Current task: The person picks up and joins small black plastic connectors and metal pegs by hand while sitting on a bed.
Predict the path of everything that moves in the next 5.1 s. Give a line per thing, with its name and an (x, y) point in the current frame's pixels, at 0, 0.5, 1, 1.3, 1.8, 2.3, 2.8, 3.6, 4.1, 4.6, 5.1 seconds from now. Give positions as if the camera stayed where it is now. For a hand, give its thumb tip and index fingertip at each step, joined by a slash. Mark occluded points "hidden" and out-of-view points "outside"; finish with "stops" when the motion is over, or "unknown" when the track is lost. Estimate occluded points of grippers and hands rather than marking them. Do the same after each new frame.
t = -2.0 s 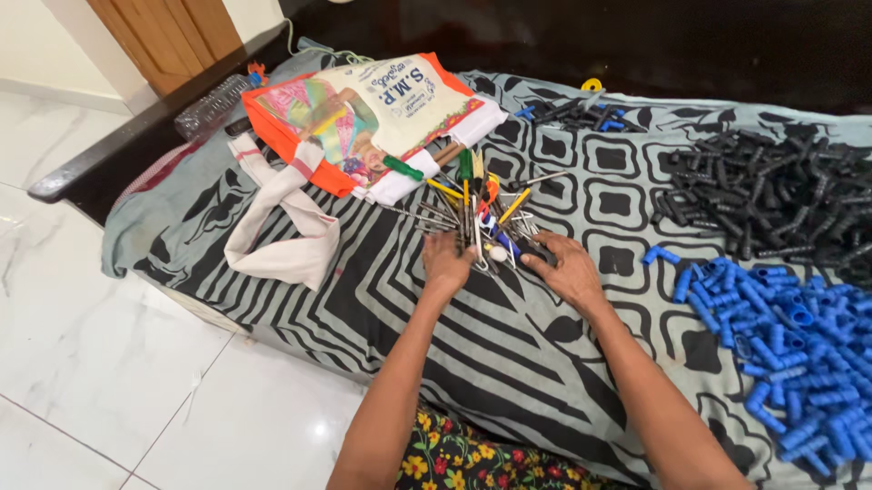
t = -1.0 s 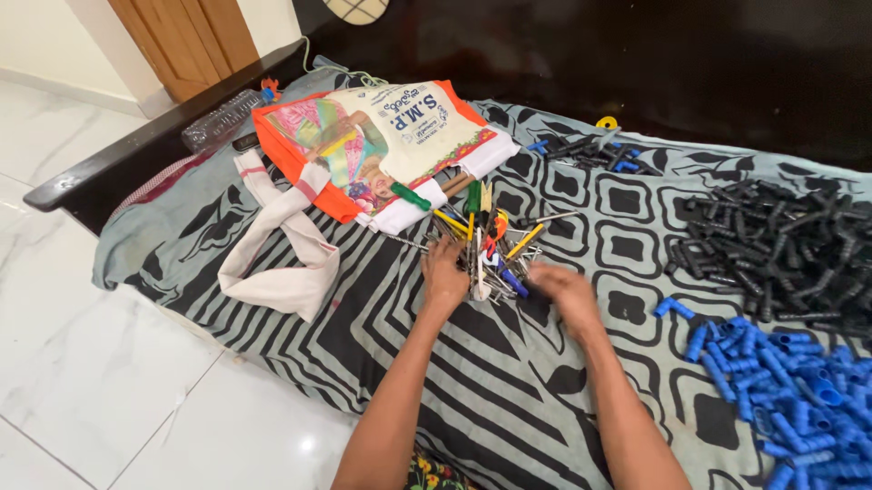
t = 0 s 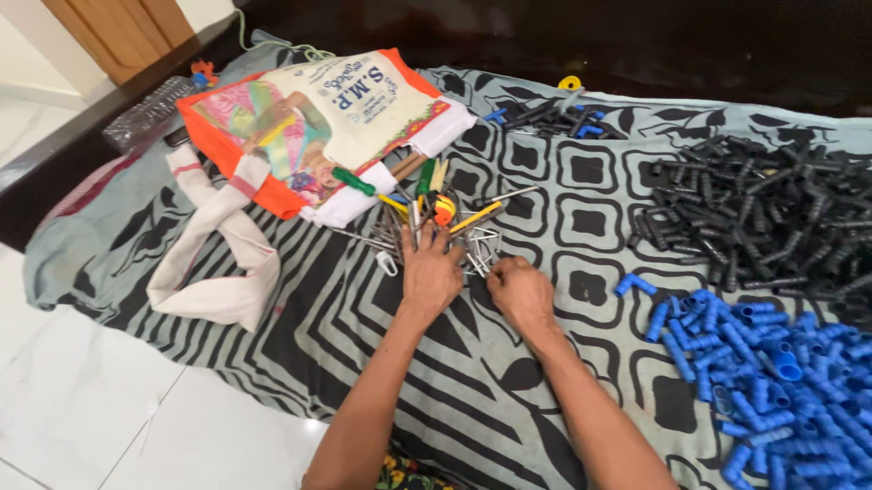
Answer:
short silver metal peg: hidden (496, 259) (488, 246) (483, 238) (530, 229) hidden hidden hidden hidden (582, 259) (583, 253)
left hand: (458, 268)/(459, 254) (472, 282)/(485, 250) (460, 264)/(462, 239) (476, 249)/(478, 226) (533, 248)/(536, 221) (562, 267)/(571, 237) (574, 269)/(580, 247) (552, 262)/(569, 243) (564, 275)/(588, 247) (534, 248)/(547, 227) (491, 242)/(499, 233)
right hand: (491, 276)/(497, 271) (509, 263)/(508, 260) (490, 249)/(487, 244) (489, 234)/(486, 228) (536, 234)/(538, 226) (602, 260)/(602, 252) (630, 261)/(633, 255) (566, 265)/(574, 259) (591, 262)/(593, 255) (589, 265)/(591, 263) (584, 263)/(593, 255)

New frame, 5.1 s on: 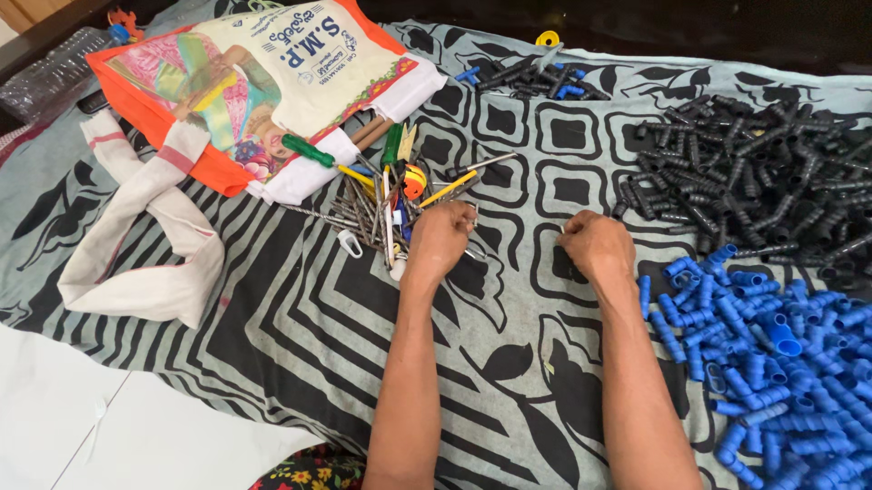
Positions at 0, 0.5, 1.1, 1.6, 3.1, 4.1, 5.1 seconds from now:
short silver metal peg: hidden hidden (483, 252) (492, 253) (506, 237) (579, 226) (567, 230)
left hand: (462, 225)/(471, 214) (466, 245)/(485, 233) (467, 252)/(486, 237) (475, 248)/(488, 243) (501, 229)/(504, 221) (542, 255)/(557, 216) (481, 226)/(491, 213)
right hand: (562, 240)/(571, 230) (513, 248)/(514, 238) (498, 264)/(498, 256) (508, 261)/(509, 253) (510, 247)/(510, 246) (577, 236)/(584, 237) (564, 239)/(576, 241)

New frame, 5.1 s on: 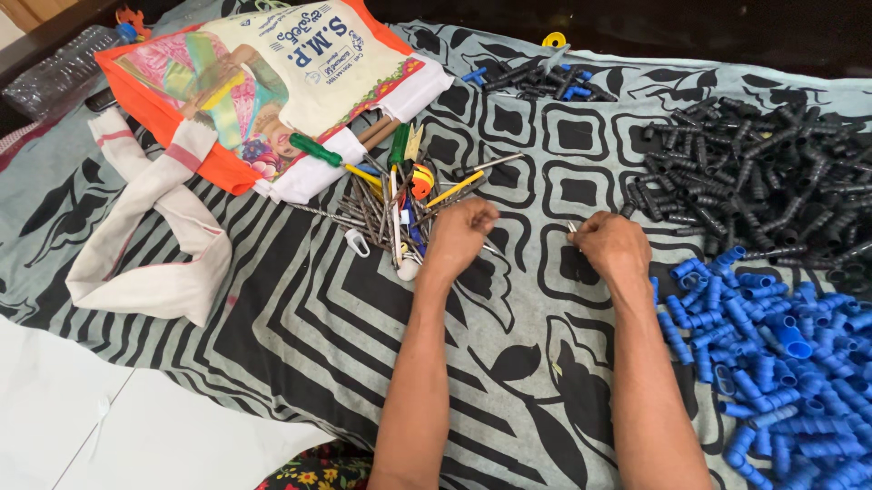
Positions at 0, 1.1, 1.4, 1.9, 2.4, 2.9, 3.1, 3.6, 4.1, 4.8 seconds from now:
short silver metal peg: hidden (501, 237) (511, 233) (513, 228) (521, 227) (555, 208) (573, 215) (577, 229) (584, 228) (596, 231)
left hand: (487, 222)/(497, 210) (492, 235)/(499, 234) (504, 231)/(502, 232) (515, 234)/(511, 234) (521, 243)/(519, 241) (530, 240)/(530, 227) (541, 257)/(544, 232) (546, 271)/(552, 238) stops
right hand: (570, 236)/(582, 238) (511, 243)/(513, 242) (520, 224)/(523, 240) (519, 219)/(513, 227) (527, 213)/(523, 219) (559, 219)/(558, 219) (576, 225)/(580, 226) (569, 230)/(584, 233) (584, 236)/(595, 236) (595, 242)/(609, 238)

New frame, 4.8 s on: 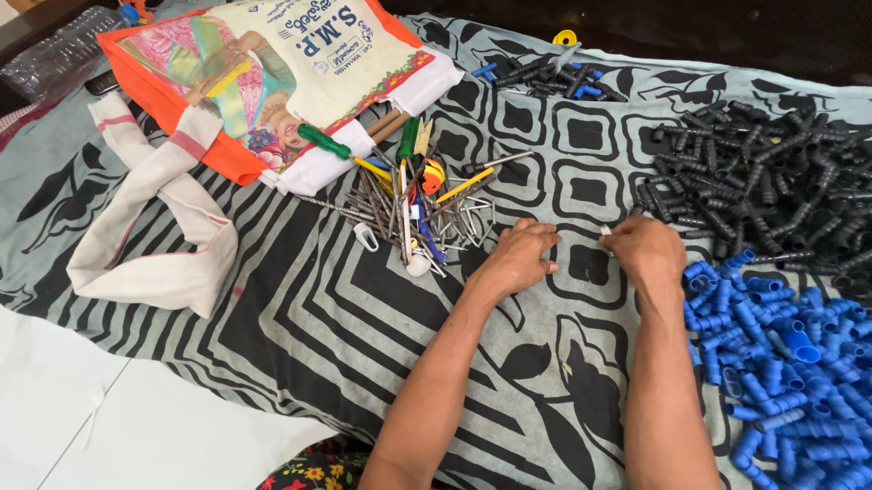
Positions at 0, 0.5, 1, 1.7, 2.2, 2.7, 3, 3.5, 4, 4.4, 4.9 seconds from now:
short silver metal peg: (605, 231) (612, 239) (618, 244) stops
short silver metal peg: hidden hidden hidden hidden hidden hidden hidden (517, 217) (512, 224) (521, 233) (559, 229)
left hand: (555, 269)/(559, 237) (552, 268)/(555, 236) (514, 225)/(512, 203) (469, 206)/(472, 192) (478, 221)/(484, 214) (481, 222)/(487, 221) (482, 221)/(485, 220) (501, 220)/(511, 207) (512, 211)/(514, 208) (519, 222)/(522, 215) (543, 245)/(549, 220)
right hand: (604, 242)/(617, 239) (609, 245)/(623, 248) (616, 242)/(621, 243) (525, 253)/(529, 244) (524, 253)/(527, 246) (524, 252)/(526, 245) (510, 254)/(509, 246) (512, 247)/(509, 234) (515, 239)/(507, 235) (526, 244)/(519, 242) (565, 243)/(564, 241)

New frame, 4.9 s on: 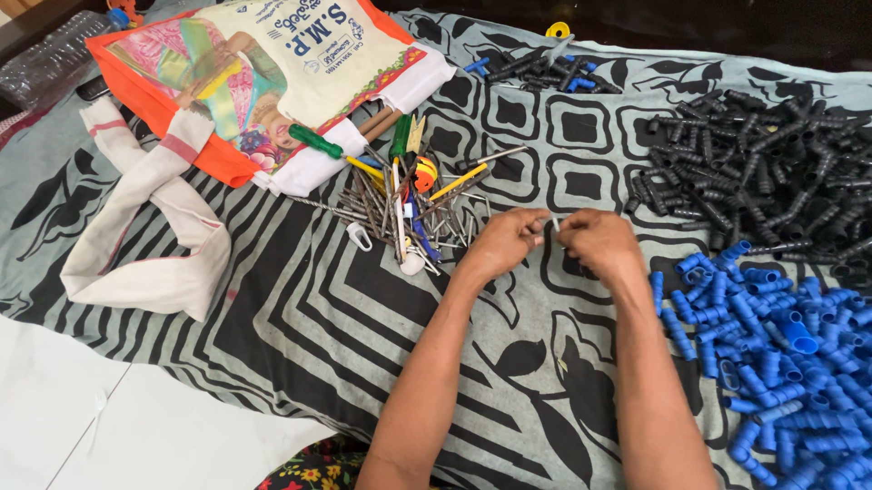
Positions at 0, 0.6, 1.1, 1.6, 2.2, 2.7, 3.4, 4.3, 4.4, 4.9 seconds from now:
short silver metal peg: (555, 223) (614, 222) (612, 236) stops
short silver metal peg: hidden hidden hidden hidden hidden (515, 223) (574, 217) (616, 238) (615, 238) hidden
left hand: (539, 240)/(546, 214) (547, 252)/(553, 225) (583, 279)/(589, 240) (504, 213)/(509, 201) (484, 231)/(488, 224) (511, 222)/(516, 208) (557, 226)/(564, 204) (566, 264)/(573, 232) (566, 264)/(572, 233) (495, 204)/(501, 185)
right hand: (561, 237)/(560, 235) (619, 233)/(619, 231) (619, 237)/(617, 235) (608, 230)/(615, 229) (524, 244)/(525, 241) (520, 239)/(516, 240) (585, 231)/(580, 230) (622, 237)/(618, 235) (622, 235)/(617, 233) (572, 227)/(572, 220)

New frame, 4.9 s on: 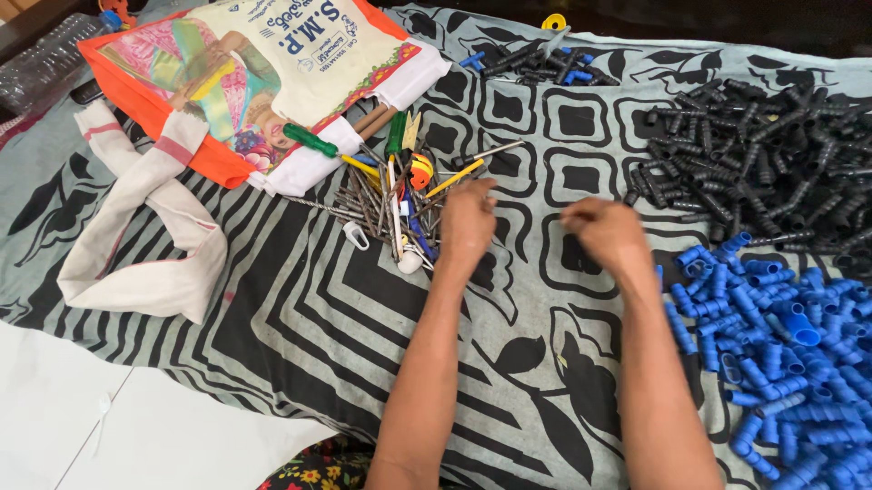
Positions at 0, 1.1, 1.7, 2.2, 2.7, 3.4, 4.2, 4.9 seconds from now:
short silver metal peg: hidden (518, 205) (556, 196) (602, 206) (612, 228) stops
left hand: (489, 200)/(495, 181) (503, 213)/(507, 201) (543, 223)/(550, 204) (562, 262)/(574, 218) (561, 264)/(571, 224) (536, 240)/(543, 214) (492, 219)/(503, 204) (486, 212)/(495, 201)
right hand: (567, 222)/(567, 215) (523, 230)/(523, 224) (558, 205)/(554, 204) (605, 217)/(609, 212) (618, 228)/(619, 227) (550, 233)/(547, 232) (515, 244)/(511, 236) (506, 255)/(504, 243)

